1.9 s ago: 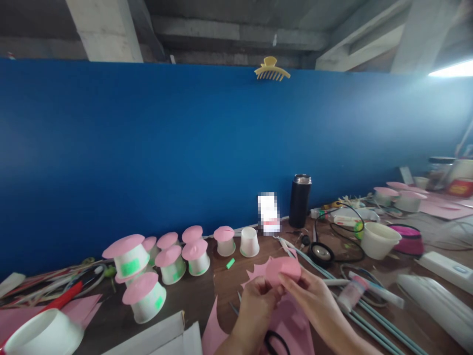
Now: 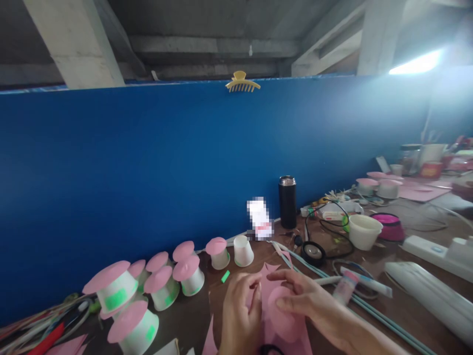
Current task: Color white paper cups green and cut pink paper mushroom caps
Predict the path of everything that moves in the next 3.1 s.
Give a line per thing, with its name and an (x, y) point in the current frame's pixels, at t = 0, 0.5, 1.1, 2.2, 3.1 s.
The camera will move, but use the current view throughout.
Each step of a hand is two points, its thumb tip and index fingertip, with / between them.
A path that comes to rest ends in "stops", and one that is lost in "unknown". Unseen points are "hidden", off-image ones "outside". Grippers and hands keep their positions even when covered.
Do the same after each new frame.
pink paper circle: (285, 313) (285, 320) (282, 318) (279, 305) (269, 274)
left hand: (259, 287)/(264, 279) (273, 295)/(270, 307) (274, 294)/(268, 306) (264, 284)/(260, 299) (262, 281)/(258, 289)
right hand: (279, 303)/(269, 277) (271, 304)/(266, 283) (276, 312)/(266, 283) (276, 290)/(267, 275) (278, 279)/(270, 263)

